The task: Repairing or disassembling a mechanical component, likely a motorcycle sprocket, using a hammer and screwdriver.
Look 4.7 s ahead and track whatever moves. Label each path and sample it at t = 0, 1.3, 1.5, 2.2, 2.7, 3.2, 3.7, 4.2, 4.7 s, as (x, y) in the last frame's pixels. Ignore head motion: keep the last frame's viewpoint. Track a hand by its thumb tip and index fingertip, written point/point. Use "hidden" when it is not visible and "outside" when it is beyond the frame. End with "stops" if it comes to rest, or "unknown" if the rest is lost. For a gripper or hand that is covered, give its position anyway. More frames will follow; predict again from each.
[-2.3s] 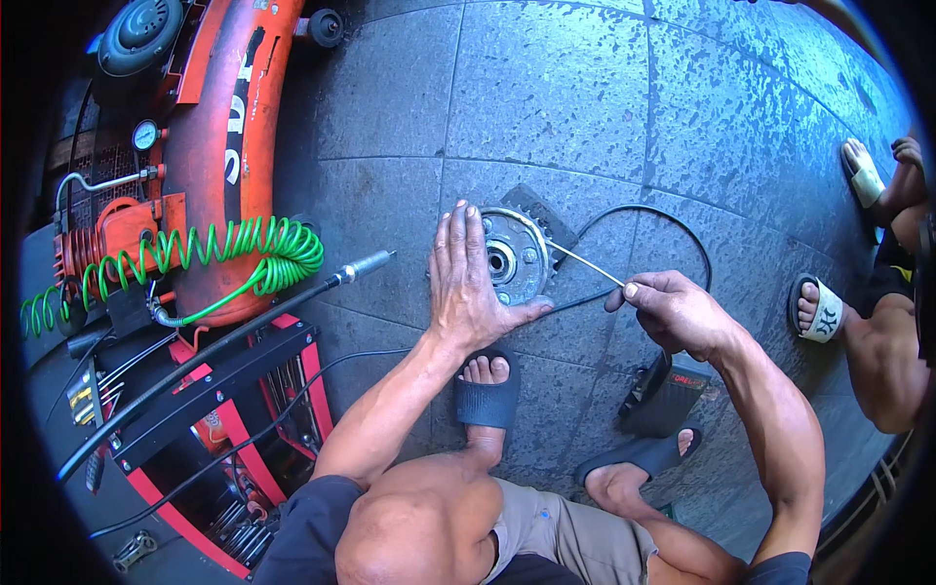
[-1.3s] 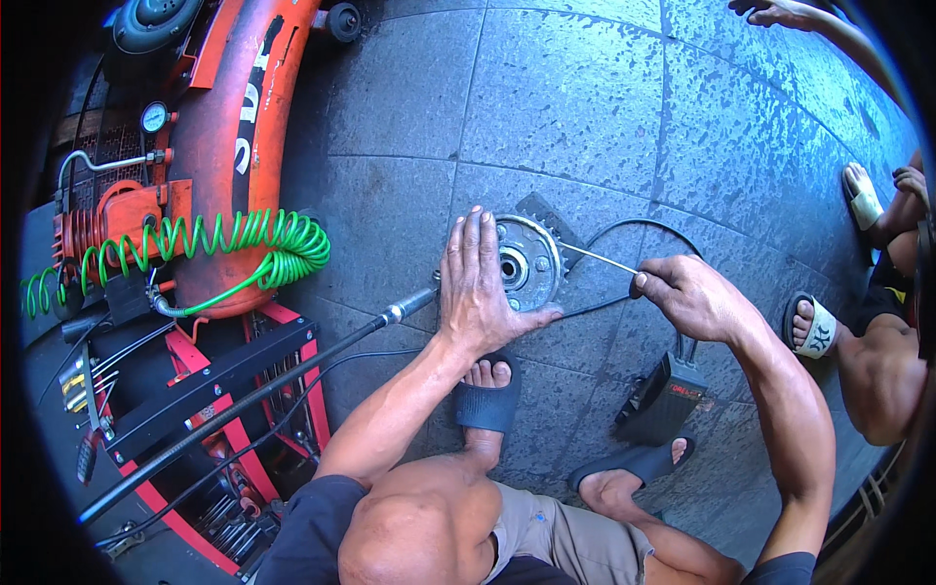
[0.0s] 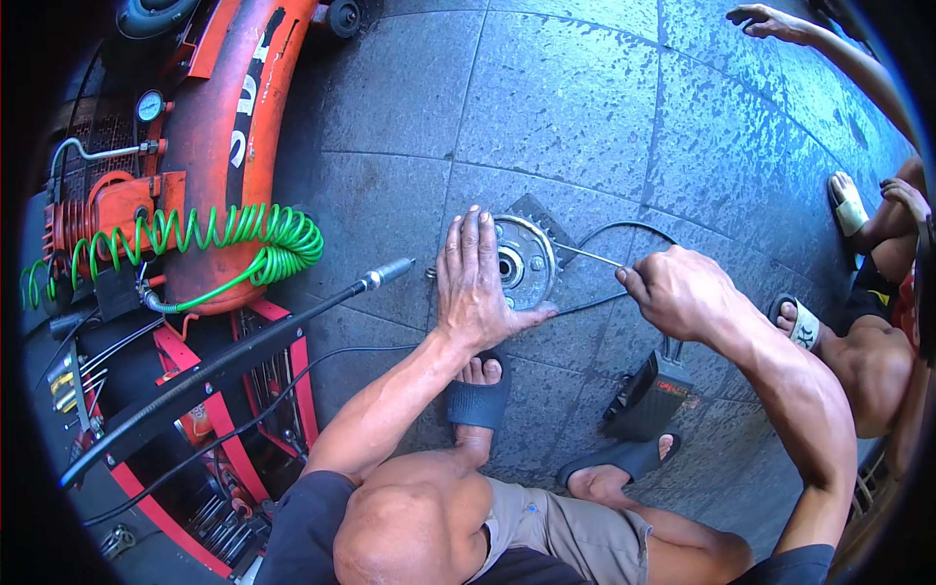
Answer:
thin screwdriver with yellow-black handle: (614, 265) (607, 272) (612, 272) (607, 269) (607, 267) (605, 267) (602, 269) stops
left hand: (543, 312)/(481, 216) (538, 306)/(476, 215) (455, 244)/(460, 210) (550, 306)/(483, 218) stops
right hand: (621, 275)/(647, 299) (611, 280)/(638, 307) (620, 283)/(638, 305) (627, 285)/(611, 269) (618, 278)/(600, 266) (605, 273)/(594, 277) (599, 271)/(631, 302) (601, 272)/(622, 293) (594, 278)/(615, 302)

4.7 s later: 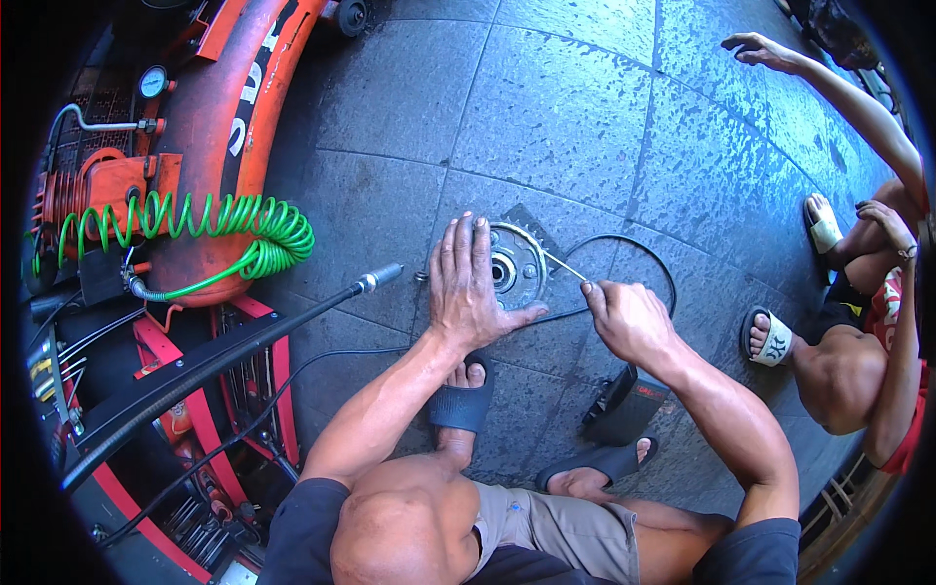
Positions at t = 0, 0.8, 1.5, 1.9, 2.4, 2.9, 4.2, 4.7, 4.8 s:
thin screwdriver with yellow-black handle: (584, 281) (589, 246) (596, 285) (589, 283) (593, 269) (590, 265) (584, 281) stops
left hand: (536, 308)/(479, 221) (538, 306)/(485, 218) (505, 313)/(512, 207) (525, 308)/(511, 207) (524, 308)/(517, 209) (524, 303)/(514, 209) (526, 299)/(515, 206) (533, 293)/(517, 203) (532, 293)/(515, 204)
right hand: (582, 285)/(600, 309) (595, 252)/(621, 268) (603, 287)/(622, 305) (593, 285)/(613, 305) (598, 270)/(630, 287) (596, 266)/(635, 278) (593, 289)/(620, 313) (594, 289)/(618, 312) (596, 295)/(612, 314)

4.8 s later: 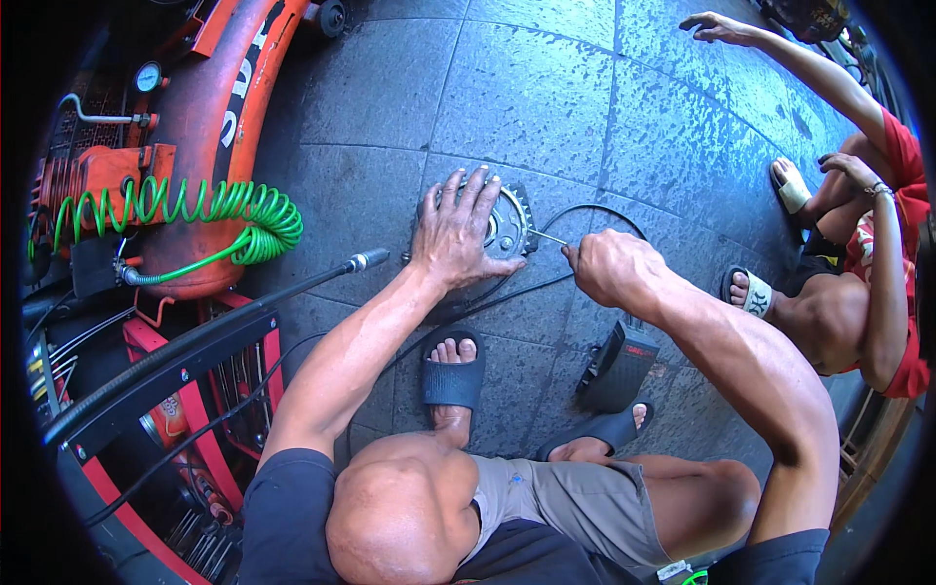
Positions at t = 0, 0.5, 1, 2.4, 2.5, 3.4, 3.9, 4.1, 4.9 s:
thin screwdriver with yellow-black handle: (565, 244) (566, 243) (623, 281) (685, 315) (678, 313) (619, 192) (594, 285) (595, 314) (599, 313)
left hand: (516, 264)/(493, 179) (518, 265)/(499, 179) (517, 251)/(496, 174) (457, 286)/(447, 289) (509, 328)/(495, 325) (541, 455)/(519, 453) (490, 290)/(439, 219) (496, 256)/(434, 173) (477, 265)/(442, 173)
right hand: (577, 256)/(594, 276) (583, 264)/(586, 263) (627, 292)/(648, 307) (687, 336)/(692, 327) (662, 339)/(680, 329) (622, 225)/(615, 213) (595, 309)/(588, 293) (595, 340)/(589, 326) (602, 332)/(595, 317)

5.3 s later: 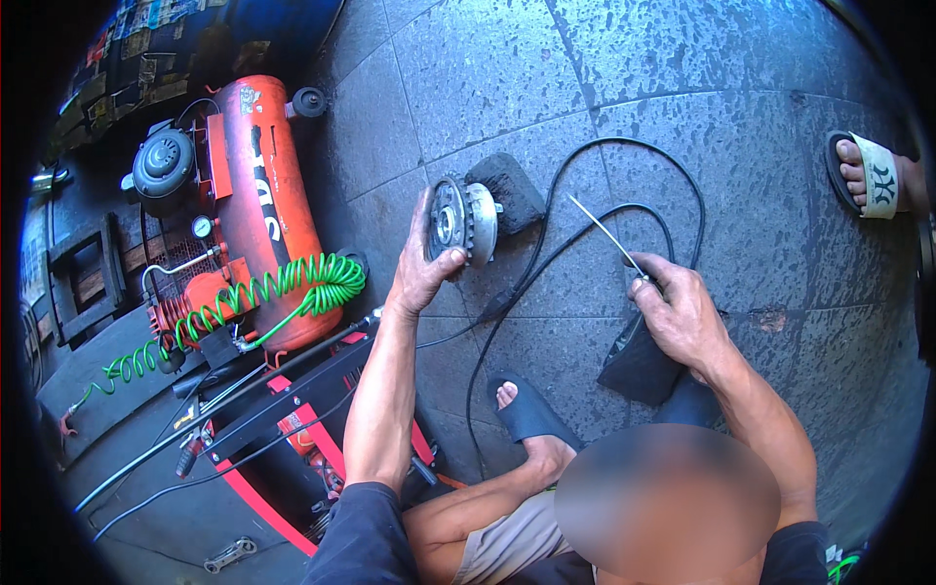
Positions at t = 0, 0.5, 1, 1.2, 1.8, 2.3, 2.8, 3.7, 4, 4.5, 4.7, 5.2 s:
thin screwdriver with yellow-black handle: (626, 254) (560, 223) (542, 302) (516, 333) hidden hidden hidden hidden hidden (746, 314) stops
screwdriver with amber handle: hidden hidden hidden hidden hidden hidden hidden (560, 230) (558, 226) (549, 213) (545, 216) (556, 217)
left hand: (470, 258)/(432, 195) (470, 234)/(427, 201) (535, 268)/(564, 266) (476, 260)/(512, 265) (340, 445)/(345, 449) (251, 461)/(245, 462) (238, 499)/(230, 499) (472, 217)/(429, 197) (501, 221)/(443, 190) (534, 250)/(445, 187) stops
right hand: (642, 282)/(635, 260) (576, 245)/(569, 230) (573, 333)/(562, 322) (559, 345)/(550, 339) (624, 360)/(618, 344) (533, 299)/(530, 291) (617, 270)/(621, 261) (571, 249)/(573, 217) (575, 245)/(572, 210) (571, 228)/(553, 188) (541, 218)/(546, 207) (547, 230)/(575, 224)

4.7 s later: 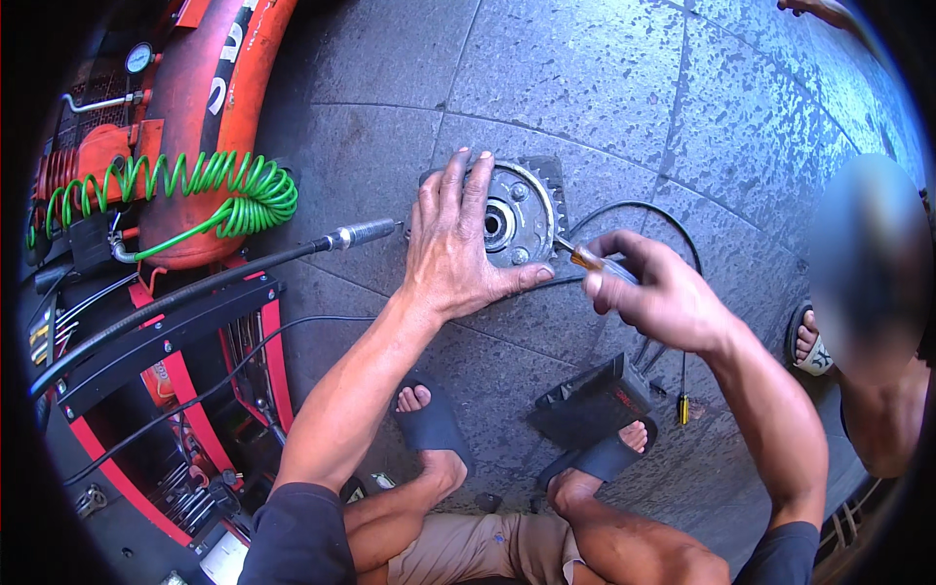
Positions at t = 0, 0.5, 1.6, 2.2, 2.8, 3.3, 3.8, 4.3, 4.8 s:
metal sprocket with hub: (499, 224) (499, 224) (499, 224) (490, 220) (499, 224) (499, 224) (494, 217) (485, 208) (472, 203)
screwdriver with amber handle: (597, 262) (597, 264) (589, 263) (583, 259) (586, 261) (589, 262) (578, 255) (622, 309) (601, 322)
left hand: (541, 279)/(479, 156) (544, 278)/(486, 158) (544, 271)/(484, 156) (522, 248)/(475, 149) (530, 252)/(482, 154) (532, 253)/(484, 154) (521, 240)/(474, 145) (469, 261)/(468, 212) (445, 216)/(451, 181)
right hand: (598, 264)/(597, 250) (588, 274)/(606, 277) (584, 267)/(608, 268) (574, 265)/(594, 274) unknown

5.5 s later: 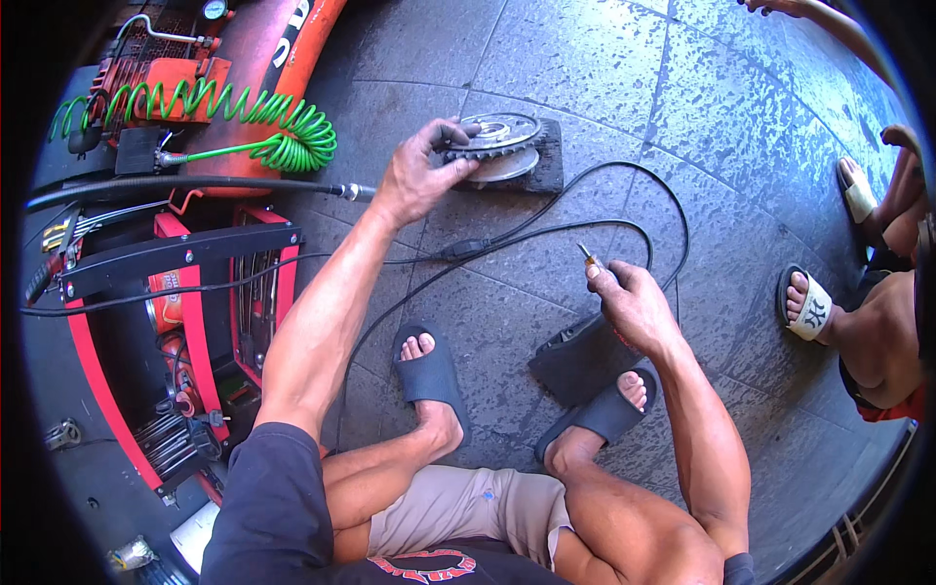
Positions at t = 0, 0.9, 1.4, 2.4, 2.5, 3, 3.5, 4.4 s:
metal sprocket with hub: (491, 146) (497, 164) (494, 159) (497, 150) stops
screwdriver with amber handle: (597, 266) (577, 227) (576, 237) (544, 212) (546, 211) (563, 215) (592, 274) (596, 239)
left hand: (471, 162)/(462, 144) (474, 160)/(437, 139) (465, 149)/(453, 149) (515, 198)/(482, 108) unknown
right hand: (590, 269)/(599, 289) (571, 228)/(577, 255) (563, 246)/(573, 248) (541, 213)/(549, 235) (541, 216)/(546, 226) (561, 218)/(566, 229) (600, 265)/(607, 236) (650, 299)/(650, 279)

